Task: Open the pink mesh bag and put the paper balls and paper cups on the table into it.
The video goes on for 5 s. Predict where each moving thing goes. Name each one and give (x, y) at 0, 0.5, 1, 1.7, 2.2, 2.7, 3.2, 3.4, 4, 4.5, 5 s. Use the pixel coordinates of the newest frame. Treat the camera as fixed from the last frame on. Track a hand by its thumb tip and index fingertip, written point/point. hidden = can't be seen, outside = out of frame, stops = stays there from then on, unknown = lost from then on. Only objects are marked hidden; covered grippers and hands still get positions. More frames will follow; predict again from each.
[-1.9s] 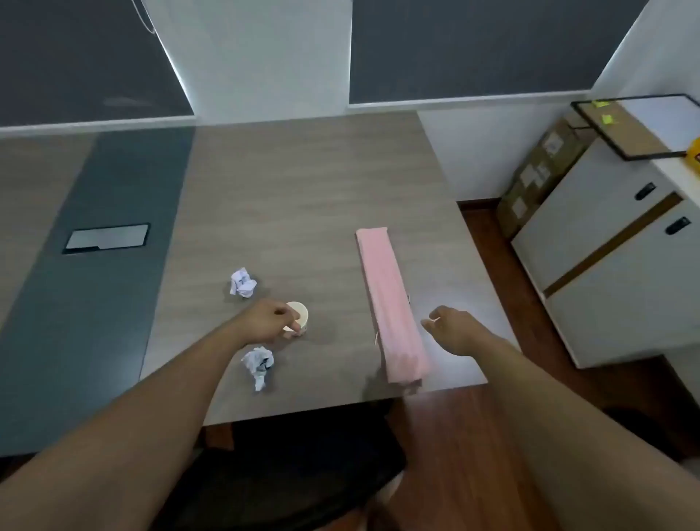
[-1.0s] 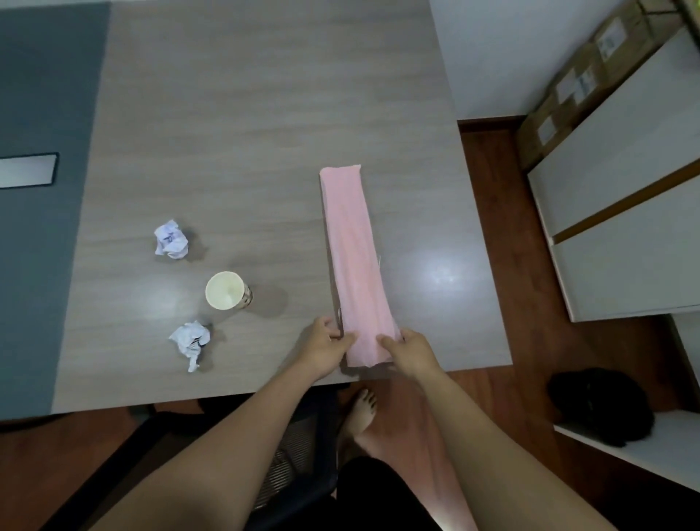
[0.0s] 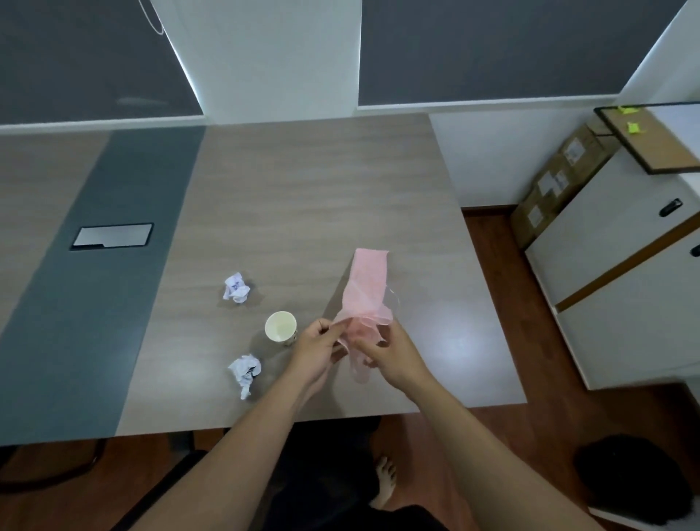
pink mesh bag: (364, 307) (351, 324) (336, 386) (287, 408) (284, 425) (277, 419) (281, 408) (292, 404) (322, 375) (323, 367) (278, 377)
crumpled paper ball: (245, 372) (245, 372) (245, 372) (245, 378) (245, 383) (242, 370) (304, 402) (288, 401) (304, 377) (311, 369) hidden
patterned paper cup: (281, 327) (281, 327) (281, 327) (281, 327) (281, 327) (281, 327) (281, 327) (281, 327) (285, 325) (274, 299) (296, 375)
left hand: (349, 322)/(338, 334) (302, 296)/(315, 300) (318, 308)/(327, 345) (243, 358)/(248, 369) (251, 393)/(248, 382) (254, 377)/(251, 362) (312, 401)/(310, 390) (303, 405)/(281, 381) (288, 341)/(279, 308) (259, 292)/(261, 297) (289, 363)/(291, 360)
right hand: (352, 333)/(362, 319) (385, 341)/(395, 345) (371, 326)/(365, 346) (326, 349)/(320, 363) (320, 365)/(314, 375) (305, 350)/(306, 368) (306, 353)/(296, 372) (331, 350)/(321, 364) (357, 321)/(352, 334) (357, 313)/(351, 321) (294, 314)/(289, 331)

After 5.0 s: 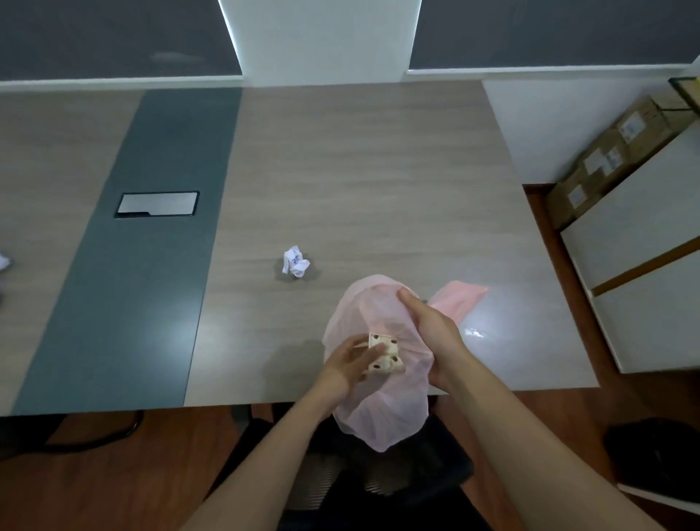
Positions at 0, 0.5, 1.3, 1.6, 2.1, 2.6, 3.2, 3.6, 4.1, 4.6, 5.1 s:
pink mesh bag: (380, 356) (347, 369) (302, 348) (266, 337) (271, 330) (276, 325) (254, 299) (245, 284) (217, 273) (207, 271) (238, 273)
patterned paper cup: (384, 354) (339, 386) (281, 368) (270, 353) (254, 330) (259, 327) hidden hidden hidden hidden hidden
crumpled paper ball: (295, 262) (295, 262) (295, 262) (295, 262) (295, 262) (292, 275) (246, 300) (234, 295) (219, 288) (201, 281) (219, 258)
left hand: (386, 342)/(377, 338) (297, 365)/(301, 373) (245, 321)/(261, 337) (215, 280)/(229, 301) (249, 270)/(249, 264) (286, 280)/(292, 271) (244, 288)/(255, 296) unknown
right hand: (398, 291)/(388, 309) (388, 301)/(370, 313) (361, 307)/(345, 316) (342, 314)/(338, 334) (326, 321)/(319, 331) (331, 309)/(315, 315) (295, 270)/(268, 279) (264, 251)/(242, 260) (262, 231)/(234, 234) (234, 227)/(212, 240) (292, 254)/(276, 252)

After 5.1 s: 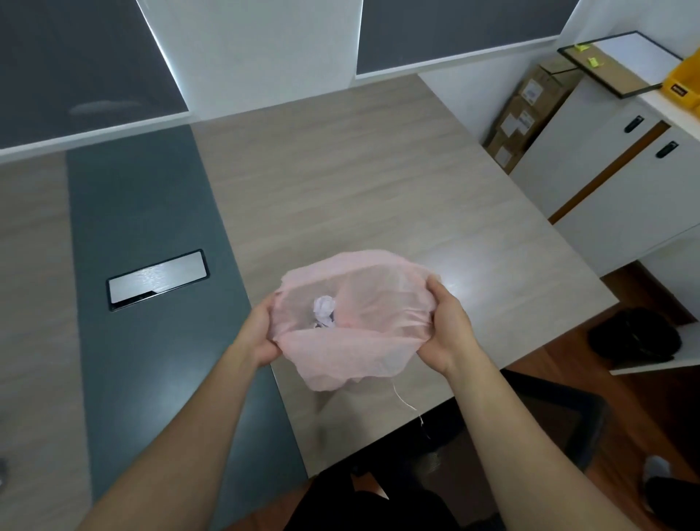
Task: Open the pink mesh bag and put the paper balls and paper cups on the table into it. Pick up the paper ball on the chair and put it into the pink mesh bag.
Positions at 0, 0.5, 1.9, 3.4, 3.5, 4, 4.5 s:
pink mesh bag: (352, 317) (327, 290) (347, 352) stops
crumpled paper ball: (324, 310) (281, 269) hidden hidden hidden hidden hidden
black office chair: (492, 438) (492, 438) (492, 438) outside outside (496, 522) (503, 518)
left hand: (289, 298)/(305, 300) (230, 242)/(266, 242) (379, 466)/(383, 469) outside outside outside (327, 409)/(340, 410)
right hand: (425, 279)/(397, 283) (429, 268)/(403, 270) (487, 467)/(483, 463) outside outside outside (477, 485)/(461, 480)

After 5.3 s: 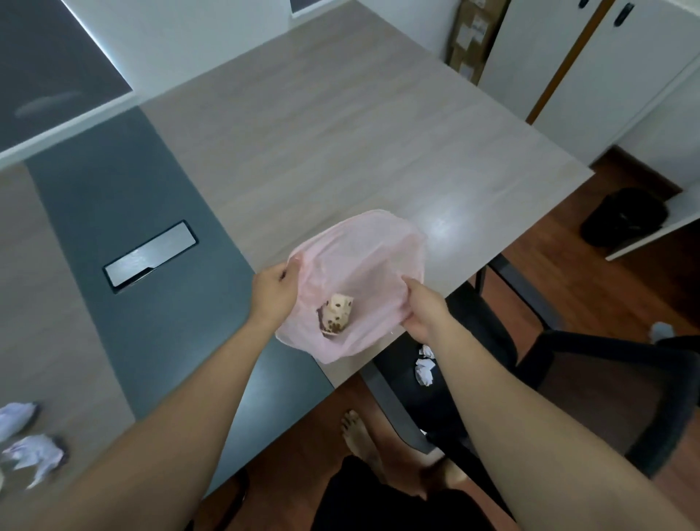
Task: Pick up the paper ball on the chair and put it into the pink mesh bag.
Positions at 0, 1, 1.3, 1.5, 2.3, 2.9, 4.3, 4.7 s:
pink mesh bag: (352, 285) (389, 409) (408, 432) (426, 430) (425, 389) (404, 378) (408, 383) (411, 378)
patterned paper cup: (336, 313) (386, 441) (409, 470) (429, 461) (424, 418) (407, 396) hidden (410, 393)
black office chair: (514, 378) (521, 366) (512, 365) (524, 371) (530, 397) stops
crumpled paper ball: (424, 372) (424, 372) (424, 372) (424, 372) (424, 372) (424, 372) (422, 396) (421, 406)
left hand: (296, 258)/(284, 285) (343, 425)/(358, 418) (361, 462)/(375, 455) (373, 462)/(385, 454) (390, 396)/(404, 402) (374, 393)/(387, 408) (382, 388)/(382, 396) (384, 389)/(396, 402)
right hand: (399, 281)/(394, 286) (460, 488)/(456, 439) (477, 495)/(478, 471) (511, 525)/(508, 486) (472, 399)/(468, 401) (456, 373)/(446, 370) (424, 396)/(418, 384) (461, 366)/(455, 367)

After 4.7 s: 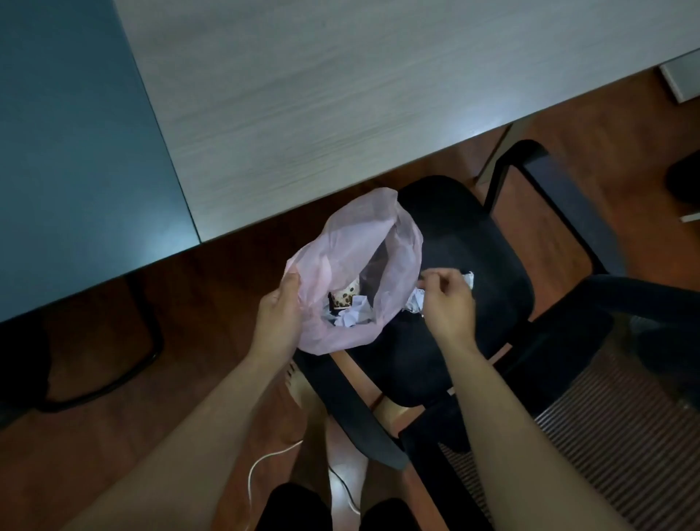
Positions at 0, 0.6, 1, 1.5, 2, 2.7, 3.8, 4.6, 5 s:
pink mesh bag: (354, 274) (358, 278) (361, 285) (362, 279) (363, 289) (361, 296) (277, 367) outside outside
patterned paper cup: (345, 293) (345, 294) (345, 290) (349, 277) (347, 288) (347, 292) (303, 328) (279, 105) outside
crumpled paper ball: (415, 300) (412, 310) (448, 288) (363, 300) (357, 320) (355, 331) hidden hidden hidden
small crumpled paper ball: (468, 280) (468, 280) (468, 280) (468, 280) (456, 282) (457, 314) hidden hidden hidden
left hand: (294, 270)/(310, 296) (321, 287)/(323, 285) (310, 269)/(322, 281) (315, 263)/(334, 282) (313, 267)/(328, 286) (312, 281)/(327, 310) outside/(130, 289) unknown
right hand: (435, 276)/(425, 276) (415, 321)/(418, 305) (450, 289)/(466, 287) (353, 303)/(365, 286) (446, 279)/(456, 261) (447, 310)/(450, 312) (394, 462)/(454, 433) outside outside

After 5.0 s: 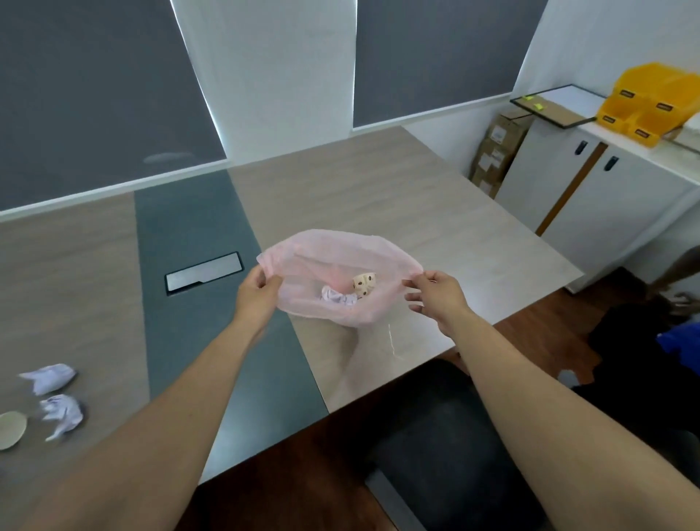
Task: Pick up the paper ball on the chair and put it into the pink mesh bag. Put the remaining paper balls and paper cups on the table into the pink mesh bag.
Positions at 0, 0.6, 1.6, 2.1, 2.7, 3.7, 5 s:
pink mesh bag: (339, 277) (349, 311) stops
patterned paper cup: (364, 284) (375, 305) (375, 305) (375, 305) (375, 305) (375, 305) hidden
black office chair: (503, 454) (503, 454) (515, 472) (520, 480) (493, 445) (450, 383) (452, 373)
left hand: (280, 279)/(284, 272) (307, 351)/(301, 340) outside outside outside/(542, 496) (455, 420)/(431, 401) (326, 340)/(323, 334)
right hand: (415, 278)/(414, 282) (428, 349)/(427, 337) outside outside (579, 484)/(569, 478) (461, 382)/(461, 383) (358, 281)/(361, 289)

